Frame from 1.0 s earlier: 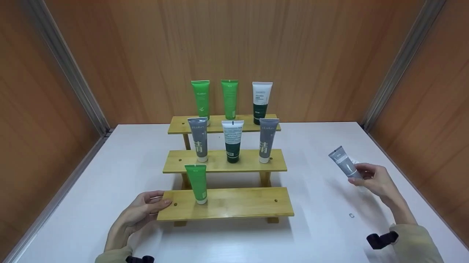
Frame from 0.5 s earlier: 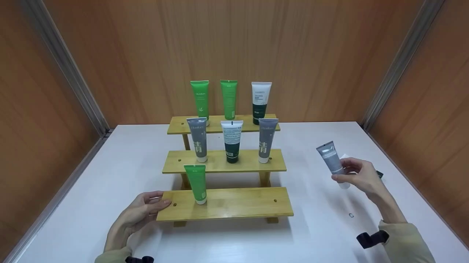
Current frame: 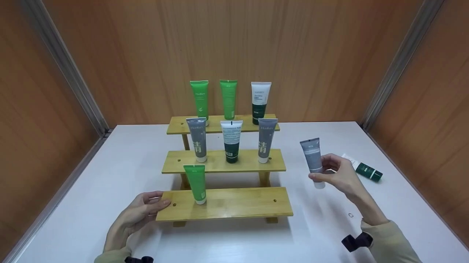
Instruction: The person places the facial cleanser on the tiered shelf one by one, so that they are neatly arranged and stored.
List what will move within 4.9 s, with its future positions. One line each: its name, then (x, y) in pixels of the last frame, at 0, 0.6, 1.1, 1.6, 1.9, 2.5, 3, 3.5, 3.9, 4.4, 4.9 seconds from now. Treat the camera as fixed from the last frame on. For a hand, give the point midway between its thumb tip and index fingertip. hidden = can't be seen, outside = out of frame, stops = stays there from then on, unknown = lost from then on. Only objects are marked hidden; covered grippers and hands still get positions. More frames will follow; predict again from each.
gray facial cleanser tube: (314, 162) (279, 167) (248, 175) (234, 178) (234, 179) stops
white and dark green facial cleanser tube: (361, 168) (361, 168) (361, 168) (361, 168) (361, 168) (361, 168) (361, 168) (361, 168) (357, 168) (357, 168) (350, 173)
right hand: (309, 167) (272, 172) (241, 179) (226, 182) (224, 182) (223, 183) (267, 177) (344, 166) (356, 171) (360, 174) (355, 176)

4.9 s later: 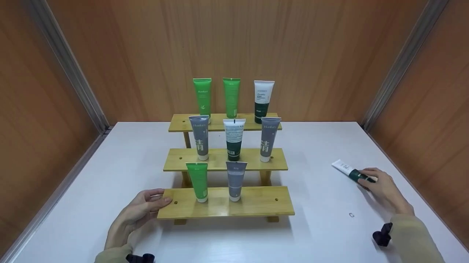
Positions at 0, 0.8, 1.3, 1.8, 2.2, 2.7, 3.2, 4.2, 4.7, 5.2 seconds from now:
white and dark green facial cleanser tube: (353, 173) (347, 182) (347, 182) (348, 182) (348, 182) (347, 176) (339, 170) (314, 168) (300, 171) hidden
right hand: (356, 176) (350, 181) (351, 181) (351, 181) (351, 181) (348, 178) (338, 173) (309, 171) (293, 173) unknown

